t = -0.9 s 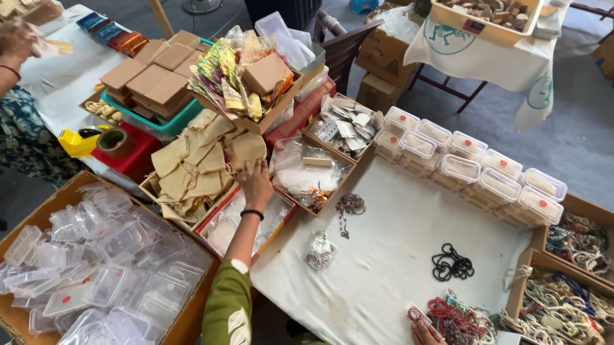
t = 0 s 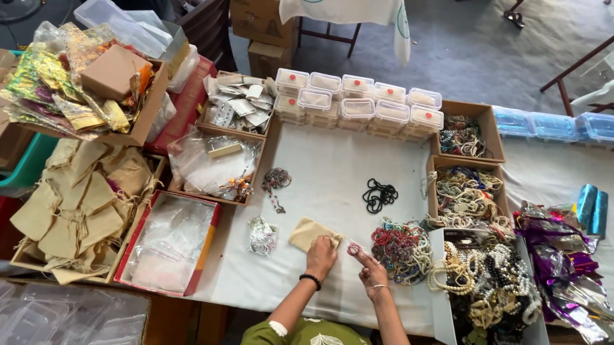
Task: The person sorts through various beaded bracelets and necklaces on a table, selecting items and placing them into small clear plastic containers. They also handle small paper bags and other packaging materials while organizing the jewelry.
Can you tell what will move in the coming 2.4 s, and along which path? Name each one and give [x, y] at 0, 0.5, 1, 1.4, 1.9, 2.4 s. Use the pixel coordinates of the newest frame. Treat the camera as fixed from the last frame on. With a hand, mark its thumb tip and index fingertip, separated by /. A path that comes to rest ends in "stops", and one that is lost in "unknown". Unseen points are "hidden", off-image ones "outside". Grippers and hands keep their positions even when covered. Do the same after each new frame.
beige drawstring pouch: [313, 235] [321, 234] [339, 239] [338, 241] [487, 216] [338, 233]
left hand: [336, 250]/[331, 244] [339, 245]/[336, 244] [333, 238]/[333, 234] [332, 241]/[330, 227] [288, 227]/[302, 225] [330, 232]/[328, 226]
right hand: [361, 254]/[364, 253] [345, 245]/[349, 247] [351, 253]/[341, 244] [343, 241]/[346, 232] [446, 225]/[458, 225] [356, 257]/[345, 252]

